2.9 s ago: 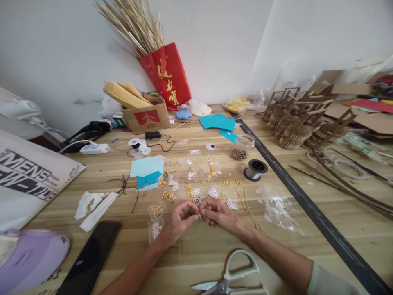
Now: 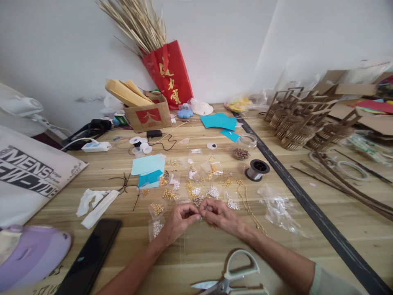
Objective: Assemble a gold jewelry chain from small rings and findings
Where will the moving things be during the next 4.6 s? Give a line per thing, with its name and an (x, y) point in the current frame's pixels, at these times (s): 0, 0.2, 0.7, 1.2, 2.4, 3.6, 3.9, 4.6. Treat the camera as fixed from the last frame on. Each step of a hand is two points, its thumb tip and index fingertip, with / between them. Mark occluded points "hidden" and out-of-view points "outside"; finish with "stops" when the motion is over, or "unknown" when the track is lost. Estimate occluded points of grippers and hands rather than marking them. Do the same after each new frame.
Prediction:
left hand: (202, 217)/(199, 218) (202, 218)/(199, 220) (203, 217)/(199, 221) (202, 216)/(198, 220) (196, 208)/(195, 214) (197, 211)/(196, 215) (197, 212)/(196, 216) (199, 217)/(198, 220)

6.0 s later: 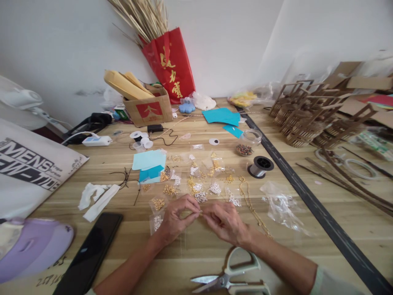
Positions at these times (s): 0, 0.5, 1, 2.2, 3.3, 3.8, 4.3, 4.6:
left hand: (199, 214)/(199, 217) (198, 212)/(199, 216) (199, 212)/(199, 216) (202, 212)/(198, 216) (200, 214)/(201, 220) (200, 218)/(203, 224) (201, 216)/(202, 222) (201, 214)/(197, 217)

